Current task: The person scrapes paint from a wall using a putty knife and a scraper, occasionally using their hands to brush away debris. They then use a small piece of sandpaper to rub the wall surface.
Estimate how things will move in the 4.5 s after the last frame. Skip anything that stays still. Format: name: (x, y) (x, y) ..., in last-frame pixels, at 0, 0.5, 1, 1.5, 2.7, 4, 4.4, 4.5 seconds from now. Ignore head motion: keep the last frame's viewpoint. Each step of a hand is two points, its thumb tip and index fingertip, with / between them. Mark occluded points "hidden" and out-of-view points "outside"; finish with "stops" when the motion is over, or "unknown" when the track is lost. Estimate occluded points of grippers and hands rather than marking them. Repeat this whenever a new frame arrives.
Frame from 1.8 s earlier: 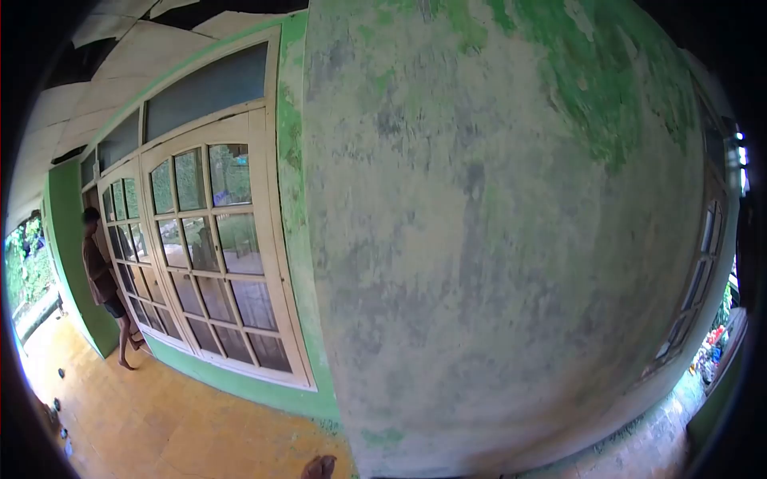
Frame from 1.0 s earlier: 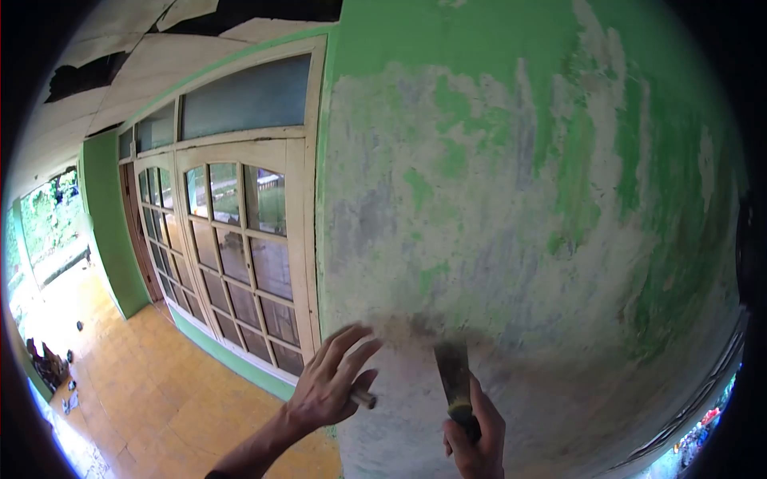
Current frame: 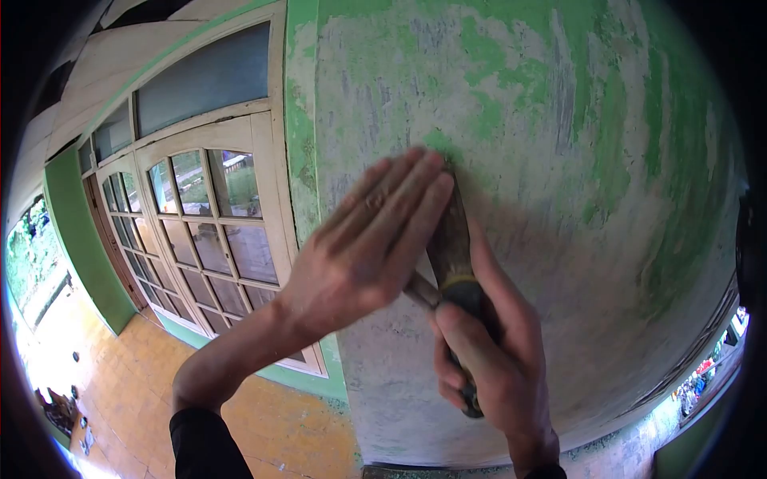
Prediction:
putty knife with black and yellow handle: (458, 283) (456, 291) (456, 294) (455, 294) (467, 278) (500, 281) (513, 251) (505, 277)
small rolled piece of brown sandpaper: (419, 289) (418, 297) (414, 299) (414, 298) (430, 279) (363, 196) (360, 166) (362, 198)
left hand: (412, 230)/(442, 178) (411, 220)/(441, 170) (399, 223)/(437, 167) (402, 226)/(431, 170) (422, 229)/(460, 177) (448, 201)/(489, 146) stops
right hand: (447, 318)/(462, 234) (447, 312)/(459, 224) (446, 310)/(454, 219) (447, 315)/(456, 228) (455, 316)/(469, 234) (496, 294)/(495, 204) (515, 292)/(503, 202) (508, 294)/(501, 202)

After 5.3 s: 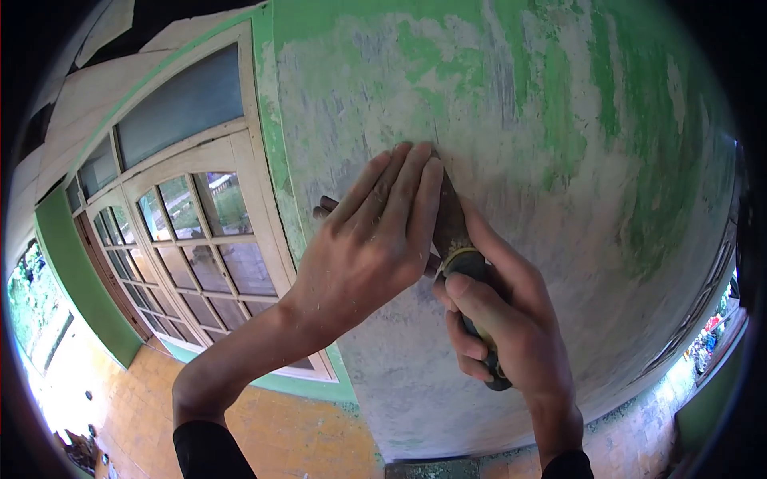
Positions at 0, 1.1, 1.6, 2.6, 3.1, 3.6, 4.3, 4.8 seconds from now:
putty knife with black and yellow handle: (460, 256) (466, 225) (455, 189) (454, 164) (451, 156) (452, 154) (447, 90) (451, 260)
small rolled piece of brown sandpaper: (330, 205) (326, 177) (314, 148) (304, 131) (301, 119) (300, 111) (290, 63) hidden
left hand: (403, 189)/(437, 134) (406, 176)/(435, 115) (401, 156)/(428, 96) (395, 132)/(416, 77) (390, 112)/(417, 55) (389, 105)/(418, 48) (382, 79)/(415, 19) (372, 265)/(414, 207)
right hand: (456, 263)/(453, 193) (464, 241)/(455, 167) (452, 215)/(444, 143) (446, 195)/(435, 126) (440, 167)/(439, 114) (442, 150)/(427, 98) (440, 103)/(421, 60) (447, 303)/(437, 239)

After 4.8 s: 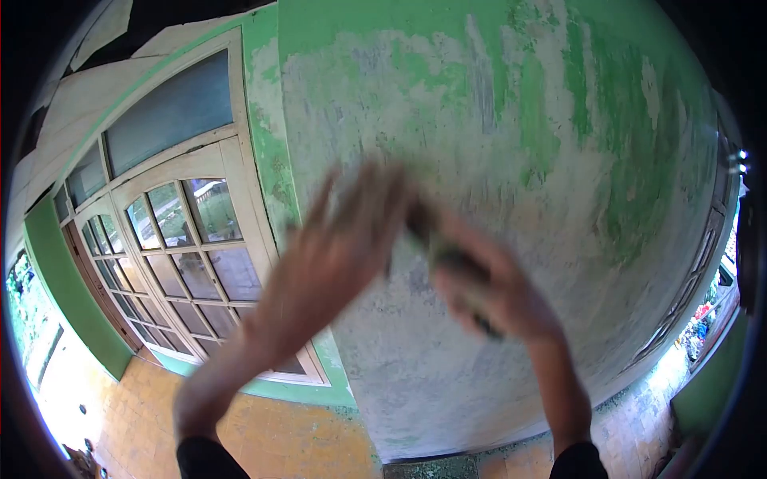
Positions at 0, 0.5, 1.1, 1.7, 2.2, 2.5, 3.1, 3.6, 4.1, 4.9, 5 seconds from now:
putty knife with black and yellow handle: (441, 249) (492, 221) (554, 186) (514, 218) (518, 201) (522, 197) (524, 188) (522, 181) (524, 166) (526, 157) (528, 203)
small rolled piece of brown sandpaper: hidden hidden (522, 219) (422, 164) (418, 145) (419, 142) (419, 135) (414, 128) (411, 115) (411, 107) (418, 153)
left hand: (369, 258)/(407, 203) (366, 433)/(367, 422) (510, 187)/(549, 133) (476, 191)/(510, 139) (473, 172)/(508, 124) (475, 162)/(510, 113) (477, 154)/(510, 104) (475, 146)/(507, 101) (478, 137)/(510, 92) (482, 142)/(509, 97) (481, 164)/(511, 118)
right hand: (440, 286)/(427, 232) (514, 441)/(508, 417) (558, 222)/(567, 151) (518, 248)/(519, 179) (522, 238)/(521, 176) (527, 218)/(519, 164) (530, 205)/(522, 152) (528, 203)/(519, 151) (531, 188)/(519, 135) (535, 191)/(522, 139) (534, 214)/(522, 161)

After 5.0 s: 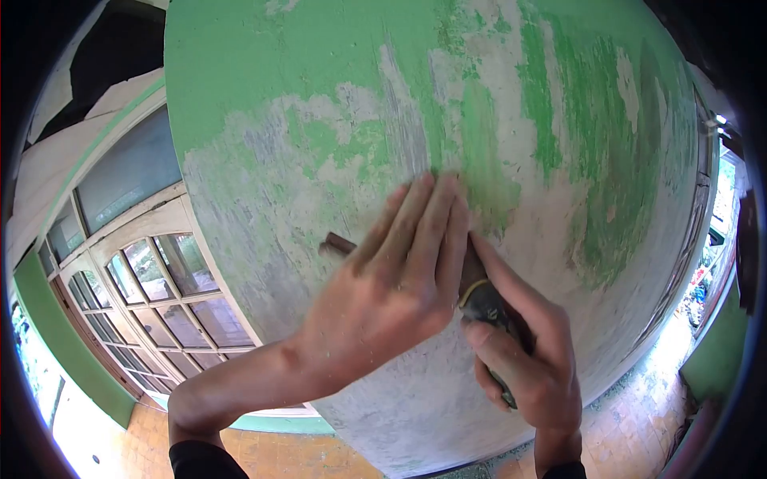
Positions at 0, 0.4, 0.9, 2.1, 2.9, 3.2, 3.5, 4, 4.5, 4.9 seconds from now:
putty knife with black and yellow handle: (475, 290) (479, 256) (474, 289) (478, 297) (475, 280) (474, 288) (476, 292) (475, 291) (477, 293) (470, 237)
small rolled piece of brown sandpaper: (340, 244) (336, 223) (345, 257) (345, 256) (337, 232) (332, 247) (340, 241) (341, 238) (341, 239) (323, 179)
left hand: (420, 238)/(451, 180) (426, 224)/(454, 161) (425, 256)/(456, 193) (424, 246)/(451, 191) (421, 244)/(454, 183) (410, 251)/(444, 192) (420, 239)/(441, 187) (423, 230)/(441, 180) (422, 229)/(443, 176) (415, 202)/(442, 144)
right hand: (477, 316)/(469, 230) (483, 306)/(474, 216) (479, 329)/(470, 244) (479, 332)/(472, 242) (480, 323)/(468, 241) (481, 331)/(471, 246) (480, 330)/(475, 238) (480, 330)/(475, 247) (480, 327)/(472, 243) (477, 305)/(467, 218)

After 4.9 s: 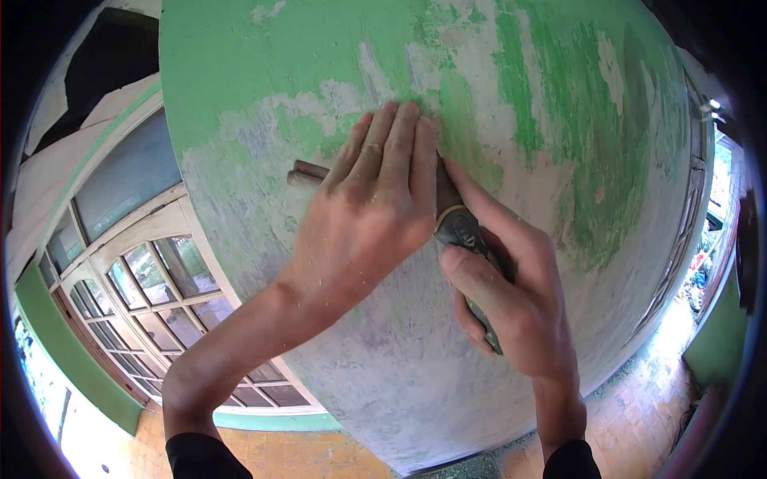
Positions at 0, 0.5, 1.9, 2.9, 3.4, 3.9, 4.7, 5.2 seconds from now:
putty knife with black and yellow handle: (452, 217) (458, 231) (467, 217) (486, 203) (478, 231) (467, 259) (468, 234) (455, 186)
small rolled piece of brown sandpaper: (312, 170) (314, 188) (331, 174) (333, 188) (326, 218) (333, 240) (319, 219) (302, 180)
left hand: (399, 187)/(421, 131) (403, 185)/(421, 130) (413, 180)/(428, 125) (428, 186)/(443, 124) (418, 211)/(437, 144) (413, 225)/(433, 166) (404, 193)/(429, 134) (401, 173)/(410, 113)
right hand: (460, 280)/(449, 200) (457, 274)/(449, 199) (466, 254)/(461, 173) (478, 234)/(466, 143) (474, 274)/(462, 184) (466, 272)/(458, 181) (459, 264)/(446, 180) (449, 230)/(436, 148)

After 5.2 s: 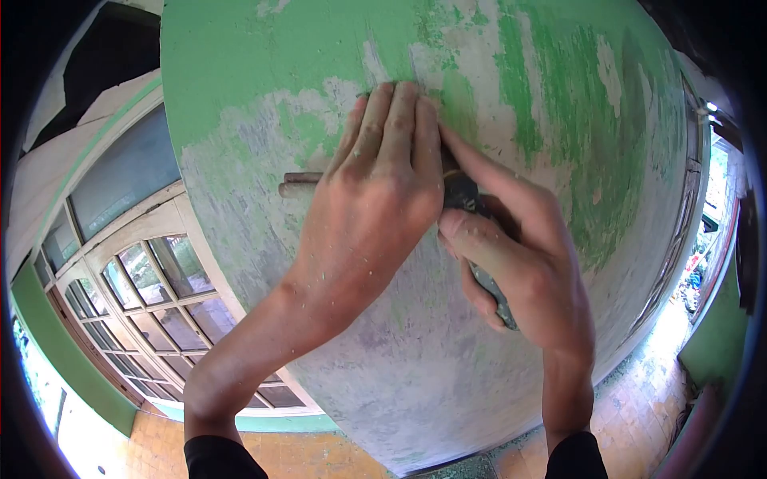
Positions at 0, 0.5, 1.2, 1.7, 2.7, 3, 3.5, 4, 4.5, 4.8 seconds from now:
putty knife with black and yellow handle: (458, 186) (468, 201) (455, 175) (450, 148) (450, 177) (502, 327) (497, 345) (492, 359) (498, 128) (490, 123)
small rolled piece of brown sandpaper: (303, 177) (310, 194) (295, 173) (282, 155) (280, 151) hidden hidden hidden (467, 161) (466, 151)
left hand: (403, 172)/(413, 112) (409, 177)/(419, 116) (395, 153)/(417, 94) (383, 143)/(415, 80) (366, 141)/(402, 80) (300, 306)/(289, 271) unknown
right hand: (452, 229)/(439, 147) (463, 235)/(442, 154) (455, 218)/(432, 141) (439, 198)/(420, 122) (441, 210)/(429, 132) (489, 345)/(512, 282) unknown

